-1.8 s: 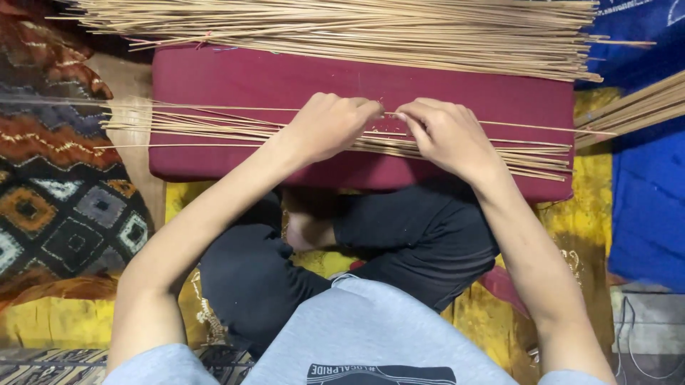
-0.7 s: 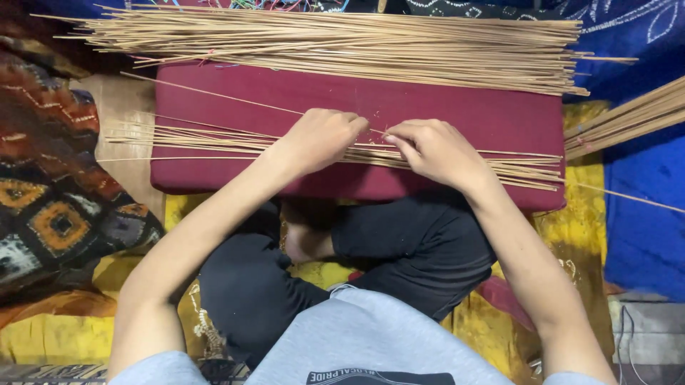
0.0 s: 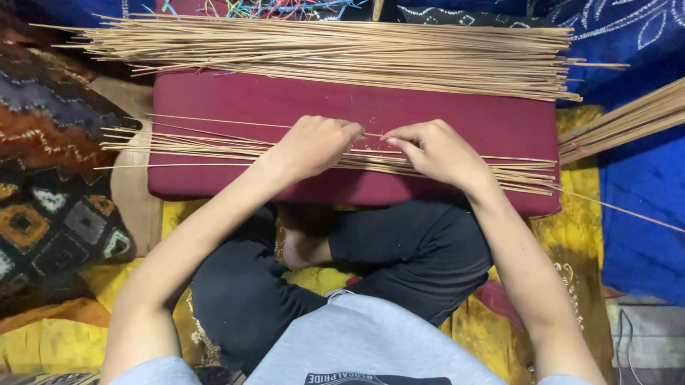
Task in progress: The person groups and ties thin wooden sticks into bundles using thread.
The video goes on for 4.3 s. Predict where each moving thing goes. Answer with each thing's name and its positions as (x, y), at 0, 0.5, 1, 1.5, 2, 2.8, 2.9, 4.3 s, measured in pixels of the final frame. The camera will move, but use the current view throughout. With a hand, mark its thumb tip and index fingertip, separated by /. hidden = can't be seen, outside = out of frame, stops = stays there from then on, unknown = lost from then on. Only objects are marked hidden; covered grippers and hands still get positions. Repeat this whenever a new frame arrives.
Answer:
thin wooden stick: (439, 147) (494, 178) (530, 207) (561, 218) (626, 200) (591, 204) (568, 212) (364, 130)
left hand: (344, 143)/(353, 133) (341, 138)/(359, 135) (347, 129)/(360, 129) (353, 140)/(362, 140) (350, 149)/(352, 148) (323, 117)/(338, 114) (336, 129)/(353, 100) (343, 128)/(360, 131)
right hand: (396, 145)/(384, 143) (401, 147)/(386, 140) (404, 143)/(389, 141) (393, 152)/(381, 162) (384, 149)/(370, 147) (407, 120)/(390, 119) (381, 132)/(368, 132) (382, 139)/(371, 137)

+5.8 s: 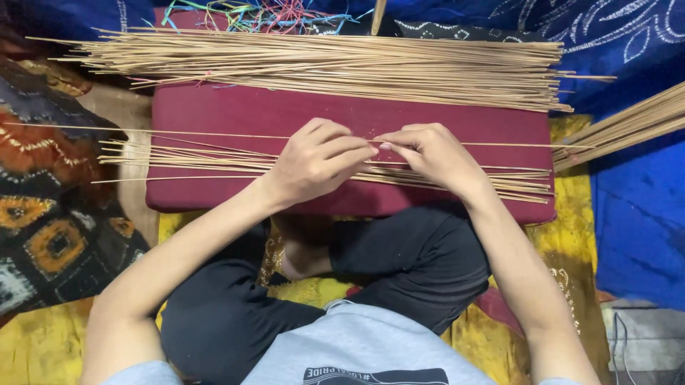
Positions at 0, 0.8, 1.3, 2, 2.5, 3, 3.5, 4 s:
thin wooden stick: (300, 138) (284, 140) (256, 144) (248, 152) (247, 165) (257, 164) (300, 163) (292, 157)
left hand: (372, 160)/(373, 151) (350, 149)/(359, 145) (352, 149)/(360, 143) (358, 157)/(361, 150) (358, 160)/(356, 153) (350, 166)/(358, 160) (348, 169)/(354, 159) (345, 173)/(347, 162)
right hand: (387, 148)/(377, 143) (390, 150)/(379, 149) (392, 147)/(380, 146) (393, 156)/(387, 152) (397, 161)/(391, 157) (403, 167)/(396, 165) (413, 173)/(410, 174) (414, 169)/(411, 166)

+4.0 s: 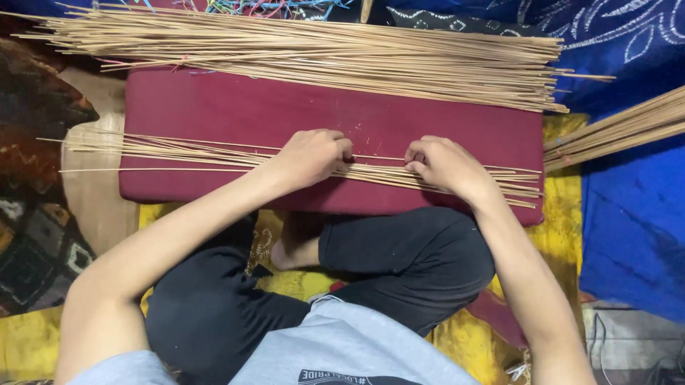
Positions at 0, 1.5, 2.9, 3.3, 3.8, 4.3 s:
thin wooden stick: hidden hidden (283, 91) (273, 124) (248, 132) (235, 127)
left hand: (343, 169)/(345, 157) (353, 99)/(355, 90) (373, 99)/(370, 99) (363, 116)/(369, 118) (358, 139)/(366, 146) (362, 136)/(360, 138)
right hand: (414, 166)/(412, 163) (399, 106)/(399, 100) (433, 106)/(427, 94) (416, 113)/(409, 110) (408, 139)/(395, 140) (416, 135)/(401, 134)

